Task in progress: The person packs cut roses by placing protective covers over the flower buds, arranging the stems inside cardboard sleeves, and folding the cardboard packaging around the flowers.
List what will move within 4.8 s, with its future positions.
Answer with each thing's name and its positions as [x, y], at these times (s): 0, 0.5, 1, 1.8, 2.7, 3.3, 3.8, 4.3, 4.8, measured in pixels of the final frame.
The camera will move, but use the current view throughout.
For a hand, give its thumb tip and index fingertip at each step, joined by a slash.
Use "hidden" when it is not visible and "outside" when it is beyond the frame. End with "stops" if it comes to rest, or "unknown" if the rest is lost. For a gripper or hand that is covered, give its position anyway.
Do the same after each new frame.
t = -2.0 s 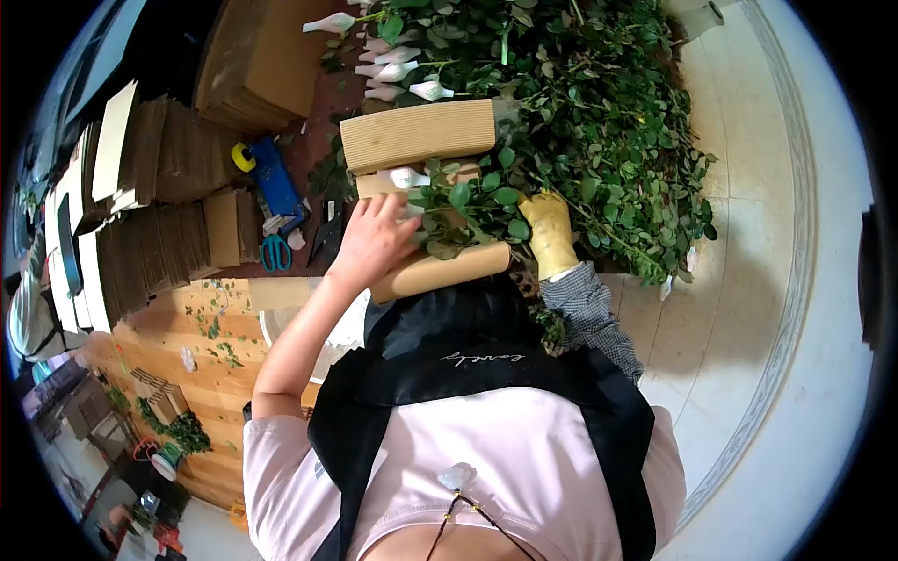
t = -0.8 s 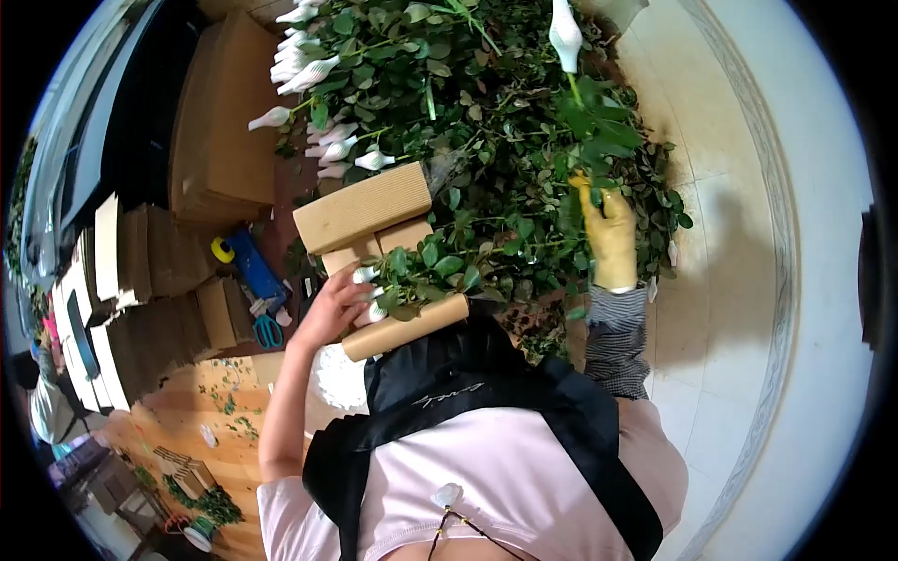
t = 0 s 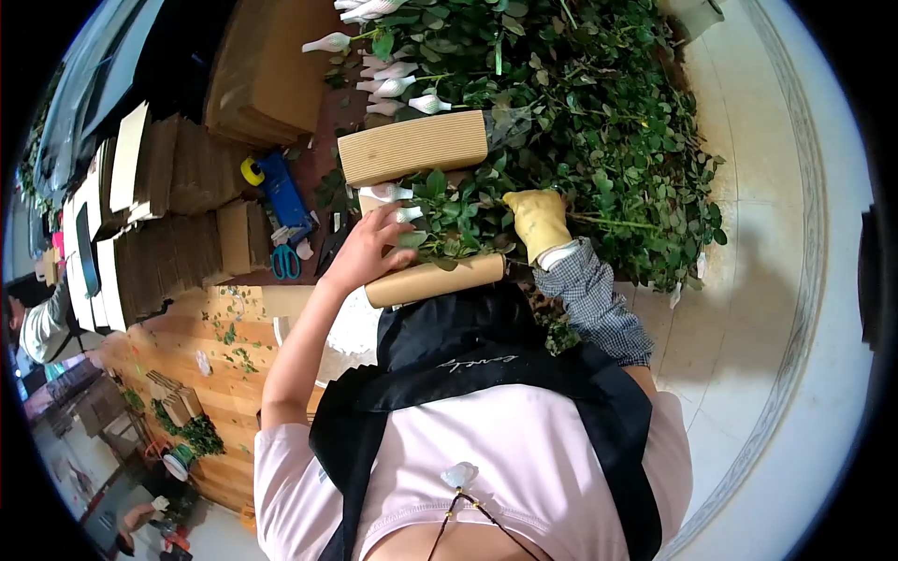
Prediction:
long-stemmed pink rose: hidden hidden [521, 91] [533, 105] [520, 195] [517, 188] stops
left hand: [404, 251]/[407, 228] [394, 243]/[407, 205] [392, 245]/[401, 209] [399, 243]/[402, 205] [403, 239]/[399, 202] [388, 237]/[385, 211] [387, 258]/[374, 269] [377, 242]/[363, 243] [353, 235]/[355, 241]
right hand: [518, 205]/[507, 198] [511, 217]/[508, 200] [561, 101]/[551, 86] [556, 103]/[559, 95] [539, 201]/[527, 191] [538, 193]/[546, 164] [433, 247]/[435, 247] [430, 238]/[441, 230] [434, 230]/[436, 227]

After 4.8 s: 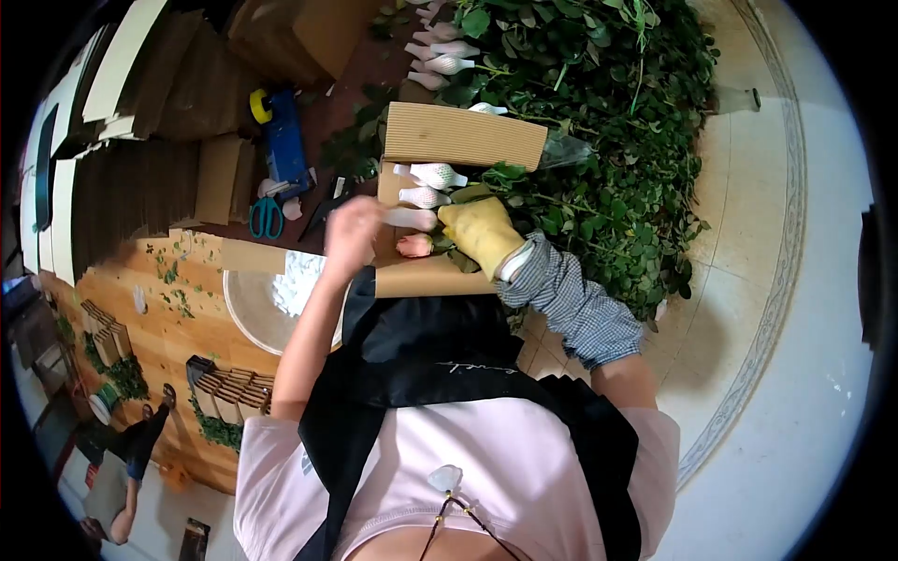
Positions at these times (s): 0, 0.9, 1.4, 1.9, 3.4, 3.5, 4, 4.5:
long-stemmed pink rose: [533, 199] [532, 194] [534, 197] [540, 201] [520, 216] stops
white mesh bud covers: [404, 215] [400, 210] [365, 198] [403, 218] hidden hidden hidden hidden
left hand: [370, 211]/[368, 219] [408, 205]/[393, 198] [351, 191]/[352, 202] [407, 171]/[398, 172] [412, 238]/[412, 226] stops
right hand: [451, 226]/[452, 222] [472, 196]/[474, 176] [466, 184]/[468, 172] [465, 190]/[461, 180] [434, 239]/[441, 219] [441, 215]/[451, 206] [452, 201]/[450, 179] [443, 208]/[448, 185]

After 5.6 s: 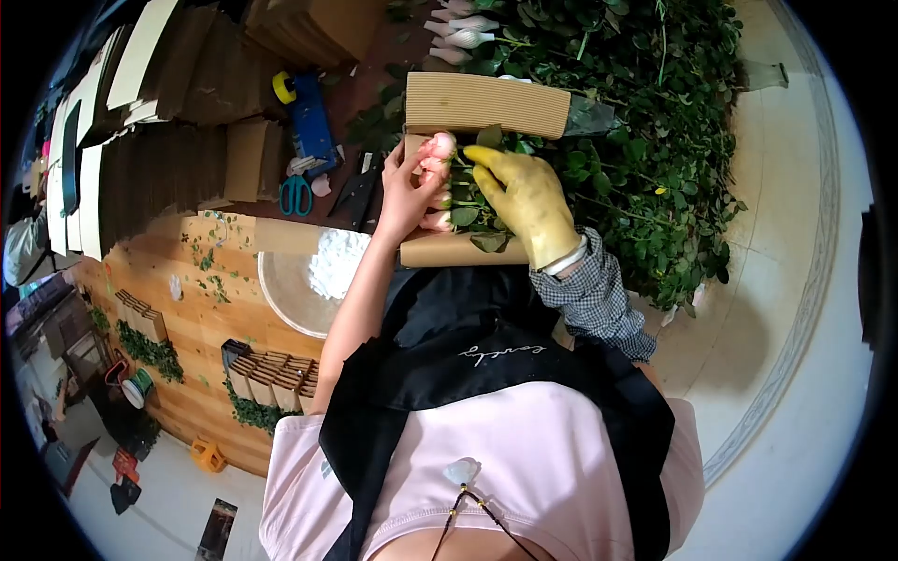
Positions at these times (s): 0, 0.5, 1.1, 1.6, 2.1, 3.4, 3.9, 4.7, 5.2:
small cardboard insert: hidden hidden hidden hidden [250, 155] [433, 177] [452, 178] [462, 177] [467, 164]
leafy rose with white bud cover: hidden hidden hidden hidden hidden hidden [575, 99] [587, 96] [563, 228]
left hand: [444, 175]/[430, 150] [388, 171]/[387, 158] [461, 230]/[447, 225] [420, 184]/[437, 194] [255, 160]/[228, 147] [458, 224]/[433, 194] [448, 244]/[456, 215] [453, 250]/[461, 216] [438, 181]/[444, 186]
right hand: [476, 172]/[469, 153] [457, 182]/[451, 138] [488, 214]/[482, 175] [565, 325]/[524, 255] [472, 190]/[456, 136] [455, 198]/[452, 163] [582, 182]/[583, 175] [596, 92]/[595, 80] [583, 215]/[574, 208]

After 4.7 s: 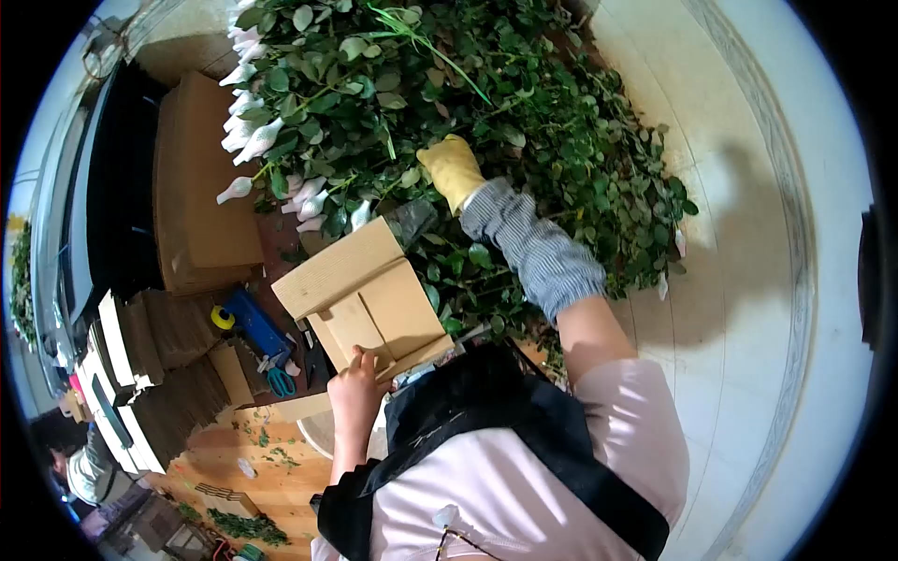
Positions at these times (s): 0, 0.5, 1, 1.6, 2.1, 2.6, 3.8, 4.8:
leafy rose with white bud cover: [435, 171] [459, 318] stops
leafy rose with pale covered bud: hidden [383, 170] [383, 170] [609, 75] [677, 142] [655, 152] stops
leafy rose with white bud cover: hidden hidden hidden [429, 176] [429, 176] [429, 176] [426, 184] [458, 178]
left hand: [384, 383]/[371, 359] [334, 348]/[351, 341] [373, 374]/[370, 359] [375, 372]/[369, 359] [374, 371]/[369, 357] [372, 369]/[360, 351] stops
right hand: [436, 164]/[431, 153] [460, 303]/[451, 301] [411, 163]/[400, 143] [612, 69]/[594, 64] [612, 116]/[621, 103] [423, 129]/[416, 123] [420, 187]/[412, 161] [442, 177]/[430, 155]

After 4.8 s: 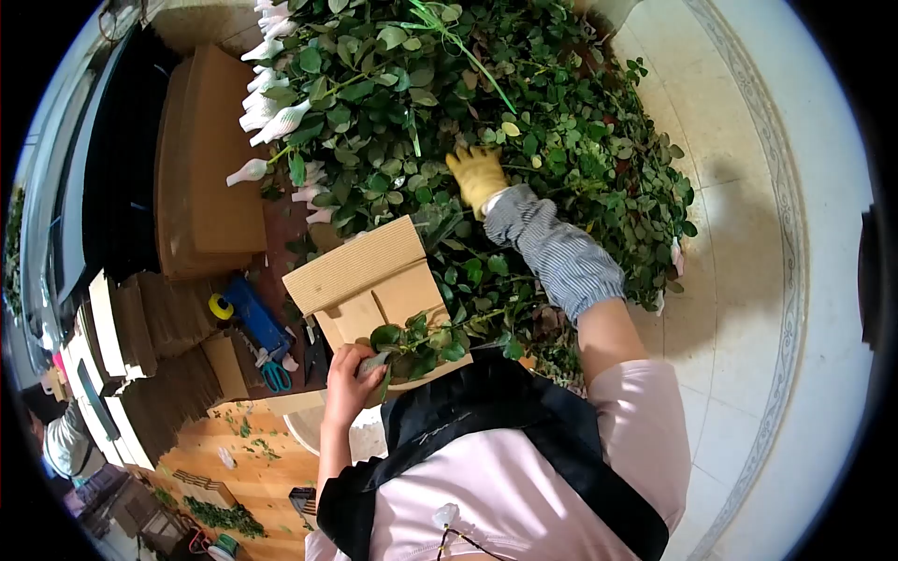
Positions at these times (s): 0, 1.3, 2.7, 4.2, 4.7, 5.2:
leafy rose with white bud cover: [466, 323] [463, 325] [469, 321] [468, 322] [468, 325] [452, 341]
leafy rose with white bud cover: [477, 182] [453, 119] [426, 185] [508, 219] [491, 202] [491, 202]
leafy rose with white bud cover: hidden hidden hidden [413, 172] [410, 156] [463, 285]
right hand: [461, 180]/[450, 157] [509, 120]/[490, 94] [441, 174]/[437, 172] [492, 221]/[478, 210] [430, 152]/[422, 145] [523, 265]/[499, 258]

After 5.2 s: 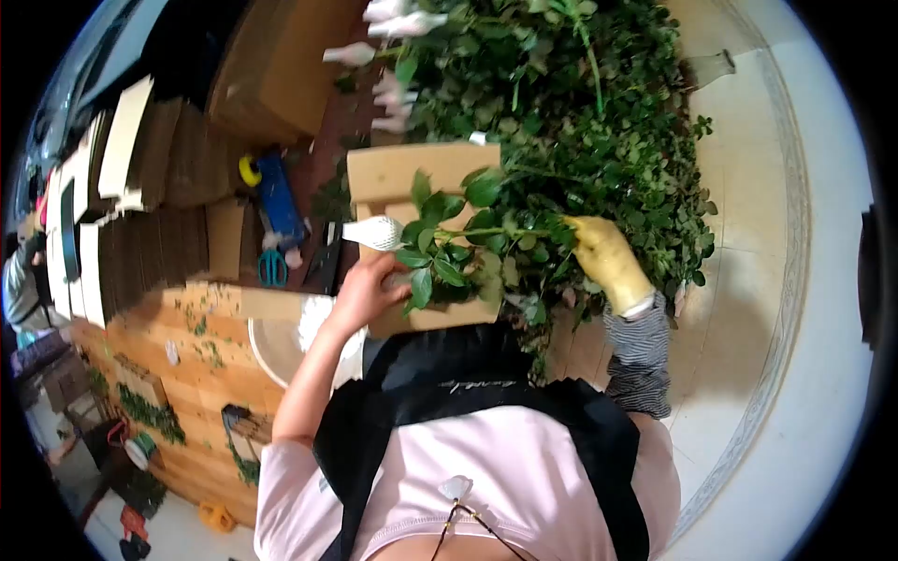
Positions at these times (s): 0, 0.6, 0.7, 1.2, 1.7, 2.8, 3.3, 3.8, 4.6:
leafy rose with white bud cover: [519, 231] [515, 254] [513, 250] [516, 251] [522, 253] [518, 250] stops
leafy rose with white bud cover: [501, 26] [501, 26] [501, 26] [501, 26] [526, 80] hidden hidden hidden hidden
thin light-green sprig: [589, 49] [589, 49] [589, 49] [589, 49] [589, 49] [573, 12] [739, 325] hidden hidden
leafy rose with white bud cover: hidden hidden hidden hidden hidden [506, 38] [506, 38] [506, 38] [516, 101]
right hand: [580, 234]/[563, 218] [546, 255]/[544, 227] [563, 210]/[561, 182] [546, 62]/[543, 37] [547, 70]/[540, 57] [567, 19]/[581, 19] [749, 282]/[751, 272] [688, 129]/[695, 118] [521, 101]/[518, 95]

